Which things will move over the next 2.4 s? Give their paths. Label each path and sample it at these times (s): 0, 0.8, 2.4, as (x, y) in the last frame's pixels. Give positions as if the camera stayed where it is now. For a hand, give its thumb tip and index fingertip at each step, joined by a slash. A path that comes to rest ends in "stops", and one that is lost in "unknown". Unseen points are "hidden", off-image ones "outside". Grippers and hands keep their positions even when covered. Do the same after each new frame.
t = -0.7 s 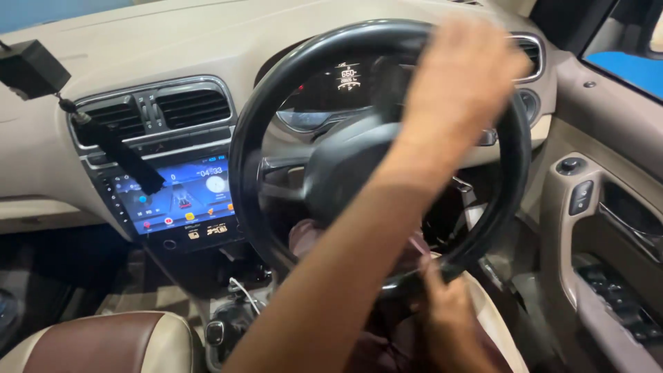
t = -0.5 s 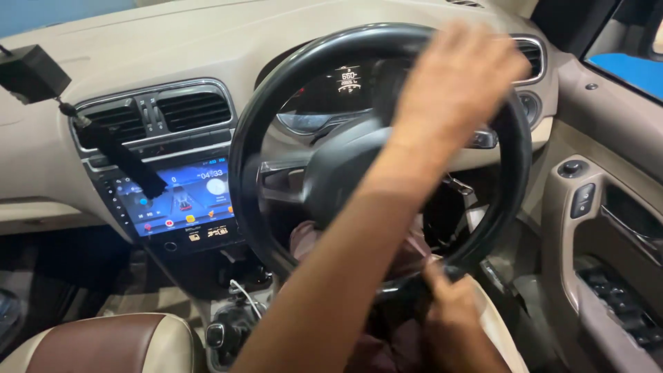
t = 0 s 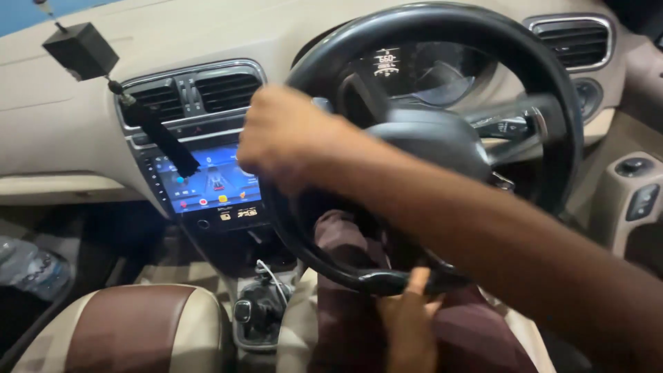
black steering wheel: (425, 151) (419, 169) (418, 155)
left hand: (401, 272)/(383, 273) (460, 58)/(464, 47) (407, 159)/(365, 103)
right hand: (300, 152)/(276, 141) (500, 224)/(499, 230) (493, 54)/(515, 12)

